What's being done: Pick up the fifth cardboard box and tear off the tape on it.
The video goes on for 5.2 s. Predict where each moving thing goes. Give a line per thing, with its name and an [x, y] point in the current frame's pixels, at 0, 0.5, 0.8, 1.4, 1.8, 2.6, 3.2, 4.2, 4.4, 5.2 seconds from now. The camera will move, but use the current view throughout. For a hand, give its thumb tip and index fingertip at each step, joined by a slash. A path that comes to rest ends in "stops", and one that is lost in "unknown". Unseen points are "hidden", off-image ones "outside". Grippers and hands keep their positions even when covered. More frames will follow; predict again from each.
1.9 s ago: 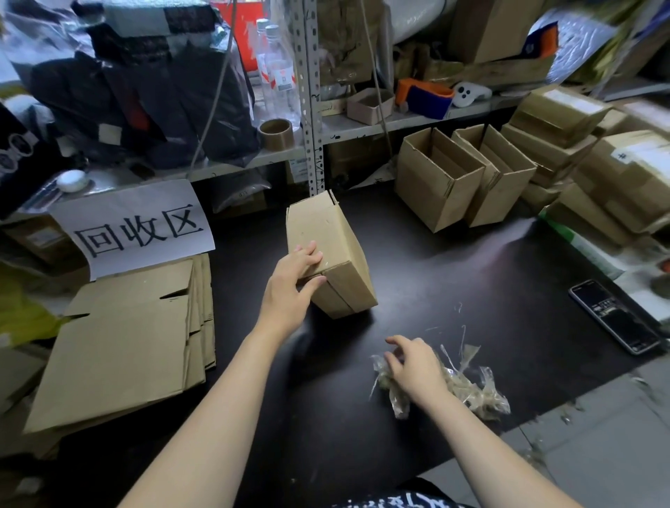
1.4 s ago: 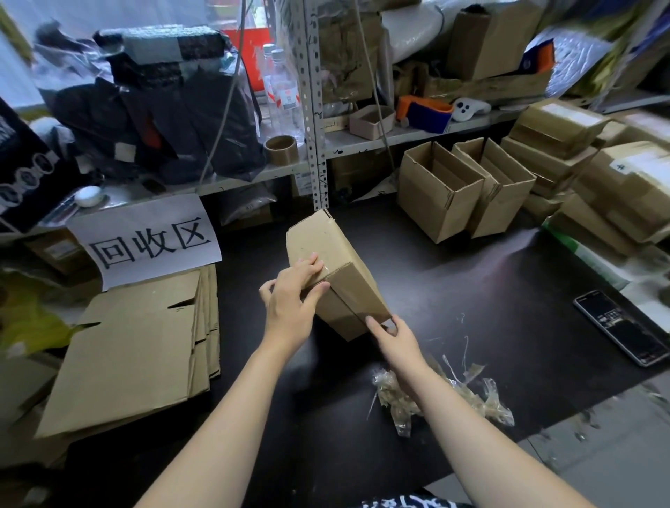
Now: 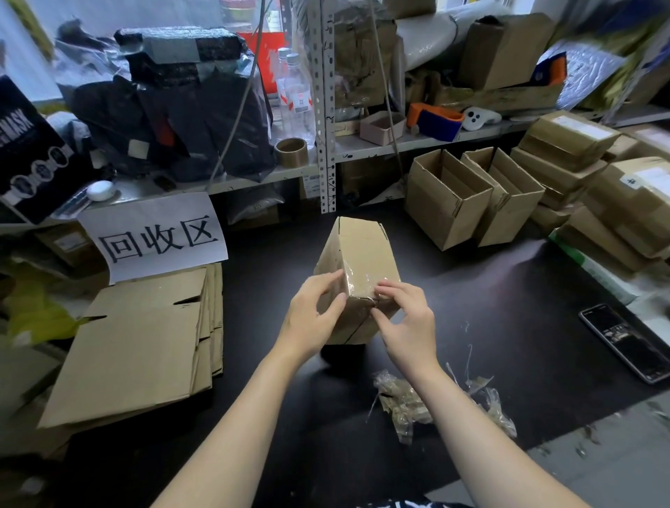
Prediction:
small brown cardboard box: [357, 279] [353, 281] [351, 281] [353, 280] [355, 281] [345, 285] [303, 317] stops
left hand: [342, 296]/[341, 270] [345, 299]/[349, 288] [340, 300]/[346, 295] [333, 295]/[339, 297] [342, 299]/[342, 272] [347, 302]/[352, 298] [354, 333]/[340, 304] [355, 348]/[340, 319] [355, 352]/[341, 320] [356, 346]/[335, 309]
right hand: [374, 311]/[375, 290] [369, 307]/[380, 288] [374, 306]/[378, 291] [369, 308]/[372, 289] [371, 306]/[376, 289] [355, 307]/[348, 294] [361, 336]/[361, 331] [366, 332]/[363, 343] [367, 334]/[370, 341] [367, 331]/[365, 338]

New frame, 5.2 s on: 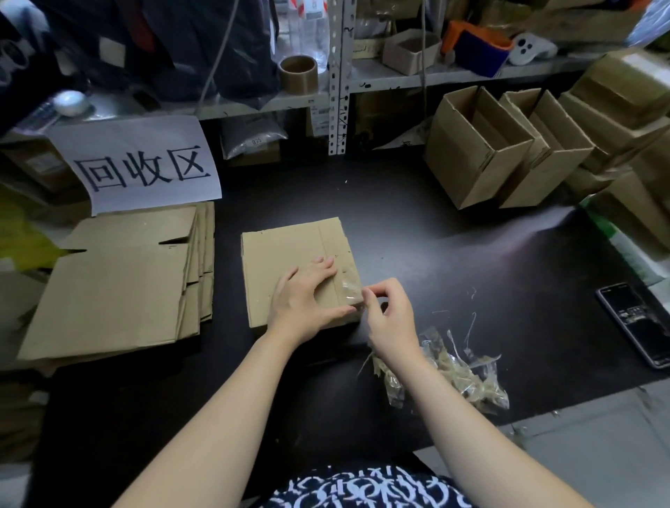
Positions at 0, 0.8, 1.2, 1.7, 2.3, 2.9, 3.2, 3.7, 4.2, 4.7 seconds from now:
small brown cardboard box: [299, 272] [303, 260] [317, 238] [296, 235] [310, 230] [313, 231] [313, 230] [323, 231] [324, 234] [328, 229]
clear tape strip: [352, 289] [375, 280] [364, 248] [393, 246] [351, 258] [341, 249] [367, 225] [385, 239] [391, 231] [356, 239]
clear tape strip: hidden hidden hidden [312, 234] [322, 238] [322, 238] [321, 235] [327, 240] [326, 240] [323, 234]
left hand: [354, 307]/[334, 264] [349, 277]/[331, 230] [349, 253]/[344, 217] [304, 268]/[298, 237] [322, 258]/[310, 226] [316, 252]/[312, 225] [315, 252]/[309, 225] [317, 255]/[319, 228] [319, 256]/[321, 232] [331, 240]/[316, 234]
right hand: [367, 292]/[365, 299] [382, 276]/[396, 281] [370, 240]/[390, 210] [404, 256]/[420, 265] [361, 264]/[355, 254] [332, 257]/[337, 247] [366, 241]/[366, 245] [373, 252]/[382, 249] [382, 245]/[387, 242] [359, 244]/[364, 240]

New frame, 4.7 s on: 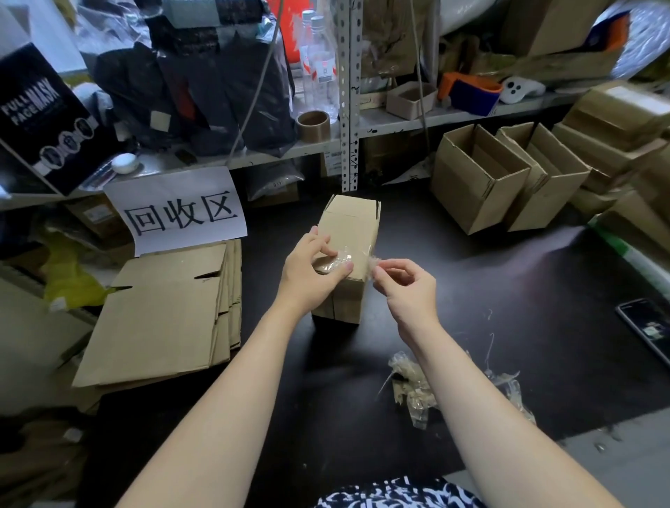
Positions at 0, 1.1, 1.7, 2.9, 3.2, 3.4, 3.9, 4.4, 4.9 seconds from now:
small brown cardboard box: [345, 257] [352, 255] [353, 256] [353, 257] [352, 257] [355, 257] [357, 256] [345, 263] [351, 296]
clear tape strip: [372, 265] [395, 361] hidden hidden hidden hidden hidden hidden hidden
clear tape strip: [341, 262] [346, 261] [347, 269] [346, 267] [346, 267] [348, 267] [348, 266] [351, 240] [340, 250]
left hand: [349, 266]/[335, 262] [335, 255]/[339, 253] [335, 258]/[337, 262] [332, 260]/[334, 261] [335, 258]/[336, 258] [337, 256]/[339, 259] [333, 257]/[332, 262] [333, 267]/[316, 236] [325, 266]/[315, 245]
right hand: [374, 269]/[379, 265] [404, 352]/[393, 351] [357, 286]/[378, 252] [355, 286]/[371, 258] [355, 287]/[371, 258] [357, 287]/[372, 260] [357, 287]/[372, 260] [377, 249]/[379, 243] [357, 269]/[370, 236]

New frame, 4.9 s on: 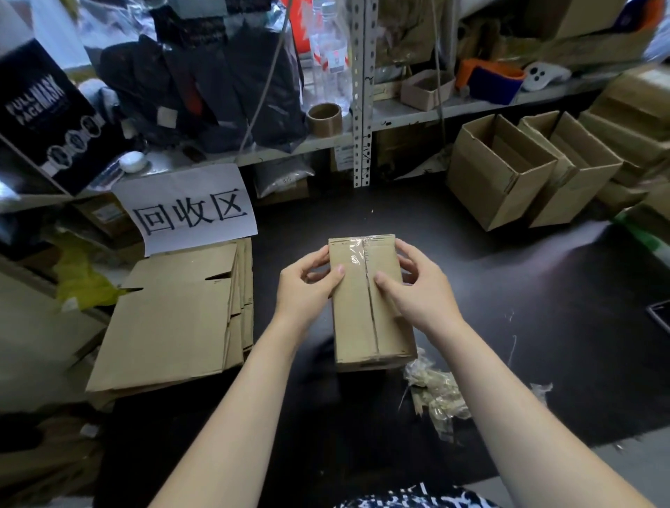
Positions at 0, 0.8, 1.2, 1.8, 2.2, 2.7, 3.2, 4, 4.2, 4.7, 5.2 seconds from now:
small brown cardboard box: [370, 301] [354, 295] [352, 295] [355, 299] [350, 286] stops
clear tape strip: [358, 251] [349, 253] [346, 249] [353, 246] [372, 232] [387, 254] [396, 253] stops
left hand: [342, 269]/[331, 246] [337, 265]/[325, 244] [333, 262]/[321, 245] [342, 263]/[327, 238] [346, 249]/[335, 220] [384, 272]/[376, 250] [386, 270]/[384, 251] [380, 272]/[380, 252] [382, 268]/[382, 248] stops
right hand: [376, 272]/[390, 237] [333, 264]/[351, 256] [337, 253]/[343, 255] [352, 251]/[353, 257] [365, 243]/[367, 245] [393, 264]/[395, 255] [396, 263]/[399, 256] [391, 274]/[400, 261] [398, 275]/[400, 263] [395, 269]/[399, 259] [404, 267]/[399, 264]

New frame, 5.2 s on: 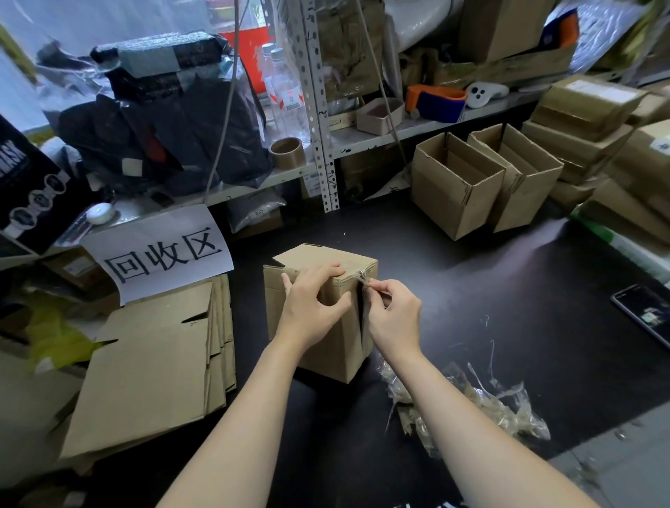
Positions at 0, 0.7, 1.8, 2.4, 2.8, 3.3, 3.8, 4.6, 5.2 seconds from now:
small brown cardboard box: [322, 309] [325, 313] [328, 316] [330, 316] [328, 317] [335, 319] [343, 323] [325, 333] [321, 335]
clear tape strip: [361, 278] [367, 282] [370, 296] [373, 298] [366, 300] [374, 309] [377, 316] [365, 318] [385, 313]
left hand: [346, 294]/[345, 271] [357, 307]/[353, 281] [366, 321]/[355, 299] [365, 321]/[356, 299] [359, 331]/[351, 307] [371, 345]/[364, 315] [376, 355]/[369, 325] [372, 366]/[351, 348] [361, 358]/[335, 340]
right hand: [373, 288]/[368, 286] [375, 289]/[372, 291] [383, 297]/[383, 299] [381, 300]/[384, 305] [377, 308]/[373, 302] [391, 312]/[393, 313] [385, 320]/[389, 324] [384, 317]/[381, 324] [396, 304]/[392, 310]

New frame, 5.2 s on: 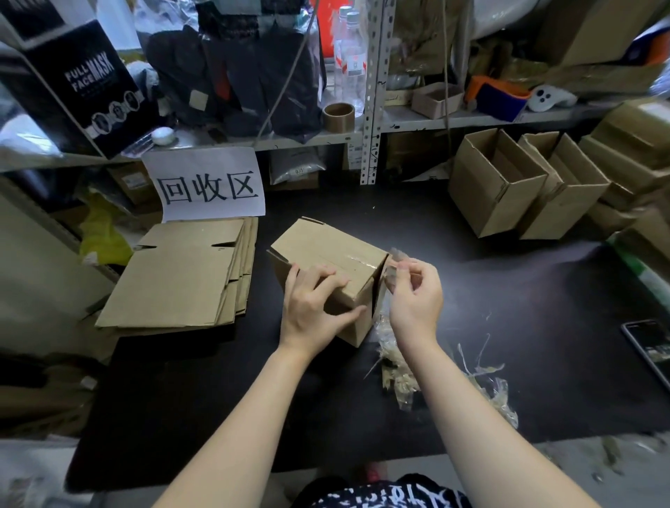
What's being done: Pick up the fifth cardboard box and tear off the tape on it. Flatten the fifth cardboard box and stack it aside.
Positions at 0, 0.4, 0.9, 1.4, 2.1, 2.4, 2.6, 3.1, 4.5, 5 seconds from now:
small brown cardboard box: [330, 275] [339, 269] [326, 267] [314, 268] [300, 273] [297, 270] [298, 271] [302, 273] [329, 269] [316, 266]
clear tape strip: [392, 268] [398, 269] [349, 266] [339, 266] [377, 284] [407, 332] [388, 346] [388, 349] hidden hidden
left hand: [360, 303]/[341, 283] [320, 250]/[304, 238] [294, 245]/[299, 219] [309, 261]/[308, 234] [294, 259]/[279, 243] [292, 255]/[277, 238] [294, 258]/[254, 232] [296, 261]/[251, 240] [288, 270]/[269, 235] [309, 290]/[275, 263]
right hand: [404, 264]/[399, 267] [435, 257]/[428, 259] [341, 292]/[345, 287] [336, 267]/[335, 262] [402, 289]/[396, 291] [417, 323]/[419, 307] [390, 344]/[395, 340] [392, 314]/[394, 336] [379, 297]/[380, 262] [336, 318]/[347, 290]

